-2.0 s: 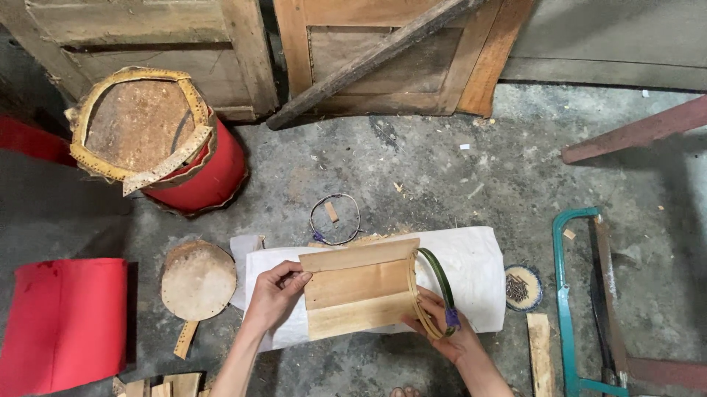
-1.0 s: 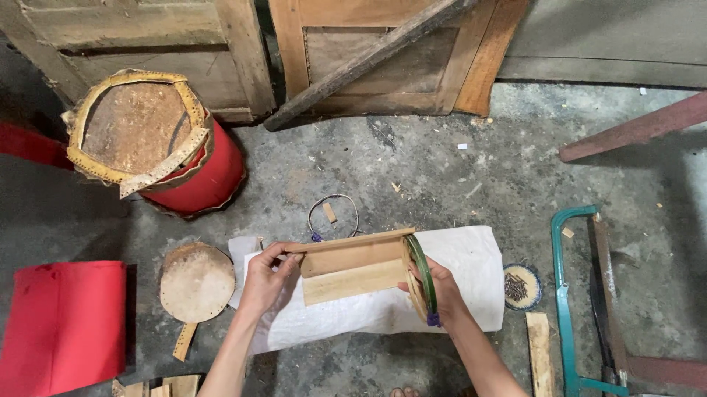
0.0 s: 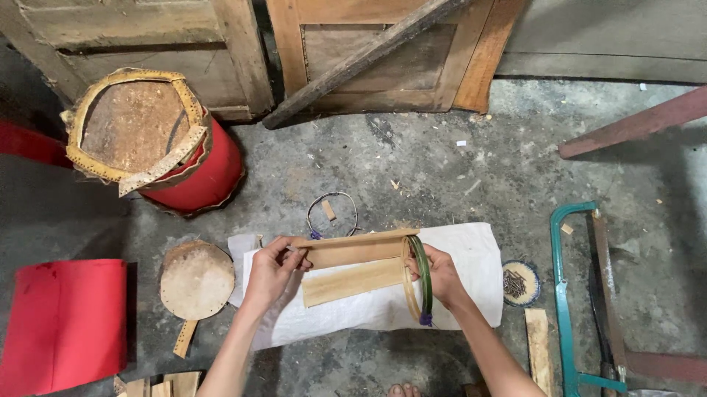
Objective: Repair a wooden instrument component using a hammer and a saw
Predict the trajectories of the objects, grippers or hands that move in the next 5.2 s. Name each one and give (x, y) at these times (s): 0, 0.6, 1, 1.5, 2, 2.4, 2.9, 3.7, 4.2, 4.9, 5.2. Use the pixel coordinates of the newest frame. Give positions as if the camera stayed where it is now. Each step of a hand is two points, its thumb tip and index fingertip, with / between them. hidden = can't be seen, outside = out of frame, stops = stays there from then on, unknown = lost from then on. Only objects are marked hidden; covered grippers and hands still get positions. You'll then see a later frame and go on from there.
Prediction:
left hand: (303, 252)/(308, 245) (304, 259)/(310, 254) (301, 257)/(306, 251) (302, 260)/(305, 254) (308, 271)/(307, 253) (308, 280)/(305, 250) (305, 273)/(306, 248) (306, 272)/(307, 247) (305, 281)/(303, 263) (311, 296)/(305, 266) (306, 287)/(296, 266)

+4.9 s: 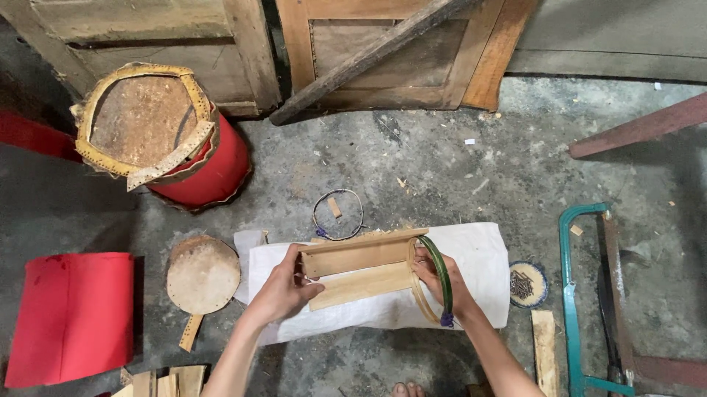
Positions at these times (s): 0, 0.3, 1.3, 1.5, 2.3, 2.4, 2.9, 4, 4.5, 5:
wooden slat frame with bamboo hoops: (371, 270) (367, 266) (356, 255) (356, 255) (355, 254) (355, 254) (355, 260) (365, 269) (361, 261) (361, 260)
left hand: (317, 293)/(311, 263) (313, 284)/(303, 263) (297, 262)/(298, 234) (298, 261)/(300, 237) (296, 261)/(297, 241) (296, 262)/(298, 241) (304, 275)/(306, 246) (323, 267)/(336, 244) (322, 233)/(343, 223) (334, 225)/(337, 194)
right hand: (414, 264)/(412, 262) (409, 264)/(407, 259) (397, 249)/(394, 236) (398, 252)/(397, 236) (398, 254)/(397, 236) (397, 253)/(396, 235) (401, 256)/(400, 248) (408, 286)/(402, 280) (420, 258)/(425, 242) (401, 249)/(405, 225)

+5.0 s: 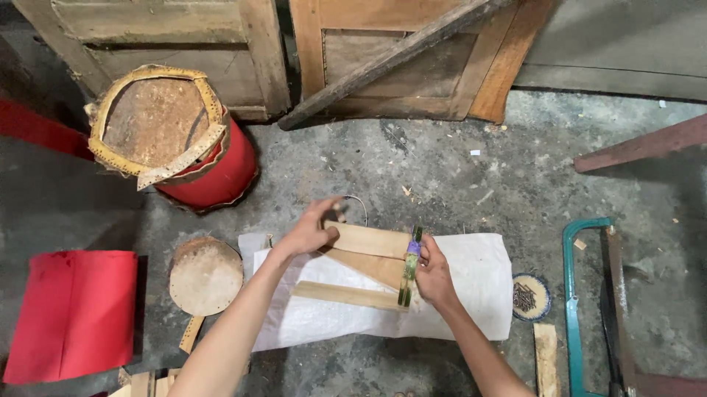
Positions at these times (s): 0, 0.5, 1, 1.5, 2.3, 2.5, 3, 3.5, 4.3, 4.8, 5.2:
wooden slat frame with bamboo hoops: (365, 267) (363, 265) (363, 265) (368, 272) (373, 294) (370, 297) (367, 295) (358, 294) (364, 283) (368, 283) (371, 285)
left hand: (339, 231)/(343, 201) (316, 252)/(321, 230) (323, 237)/(321, 230) (317, 249)/(318, 245) (320, 278)/(315, 281) (319, 281)/(312, 287) (317, 279)/(312, 284) (312, 275)/(308, 282) (319, 263)/(312, 270) stops
right hand: (405, 257)/(409, 233) (409, 254)/(416, 237) (407, 257)/(414, 235) (424, 279)/(420, 263) (419, 305)/(410, 295) (418, 306)/(418, 284) (417, 287)/(414, 264) (406, 295)/(408, 269) (415, 281)/(412, 257) (432, 299)/(432, 298) (432, 306)/(397, 330)

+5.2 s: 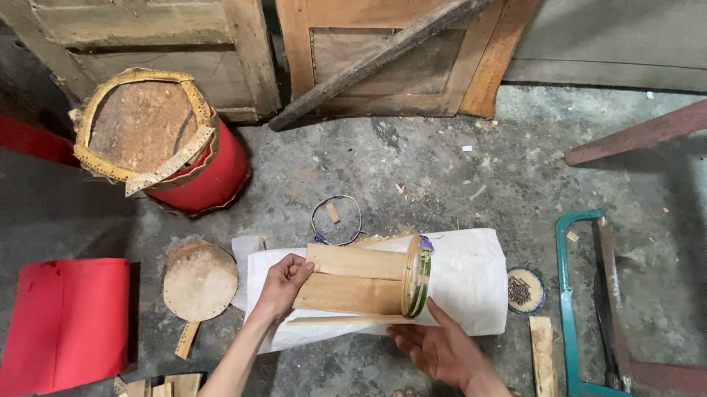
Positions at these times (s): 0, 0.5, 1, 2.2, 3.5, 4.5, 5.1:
wooden slat frame with bamboo hoops: (365, 283) (366, 287) (368, 290) (369, 295) (354, 269) (355, 274) (359, 274)
left hand: (311, 265)/(307, 273) (311, 266)/(307, 272) (311, 266)/(308, 272) (309, 269)/(310, 267) (294, 252)/(295, 241) (294, 262)/(293, 249) (300, 272)/(300, 252)
right hand: (426, 303)/(391, 328) (408, 315)/(388, 323) (413, 317)/(394, 322) (404, 311)/(394, 310) (390, 273)/(398, 272) (392, 274)/(397, 273) (396, 276)/(396, 274)

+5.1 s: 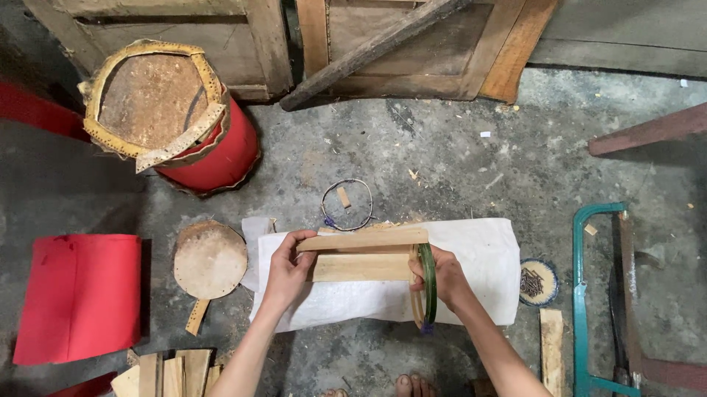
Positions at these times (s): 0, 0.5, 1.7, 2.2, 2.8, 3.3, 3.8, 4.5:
left hand: (312, 253)/(311, 233) (308, 252)/(311, 228) (317, 258)/(314, 225) (317, 260)/(317, 215) (312, 246)/(309, 208) (313, 243)/(308, 224) (308, 240)/(304, 223) (310, 255)/(303, 212)
right hand: (408, 261)/(408, 259) (407, 263)/(413, 270) (411, 263)/(414, 273) (413, 263)/(410, 256) (407, 258)/(406, 237) stops

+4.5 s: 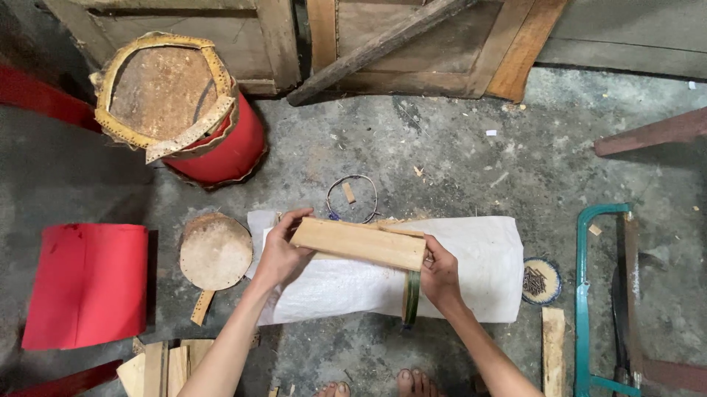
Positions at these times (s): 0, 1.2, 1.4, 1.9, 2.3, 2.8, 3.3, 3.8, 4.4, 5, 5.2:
wooden slat frame with bamboo hoops: (365, 247) (373, 252) (376, 247) (377, 247) (378, 247) (372, 244) (377, 223) (381, 231) (385, 234) stops
left hand: (316, 250)/(309, 207) (321, 245)/(328, 228) (322, 246)/(331, 224) (322, 243)/(332, 226) (327, 244)/(329, 234) (320, 247)/(326, 230) (321, 240)/(324, 232) (327, 242)/(330, 236) stops
right hand: (407, 255)/(407, 231) (408, 254)/(412, 232) (407, 254)/(409, 235) (416, 256)/(416, 249) (412, 261)/(413, 239) (409, 258)/(413, 238) (438, 254)/(439, 237) (420, 238)/(421, 219) (420, 237)/(421, 232) (421, 246)/(423, 230) (422, 246)/(424, 233)

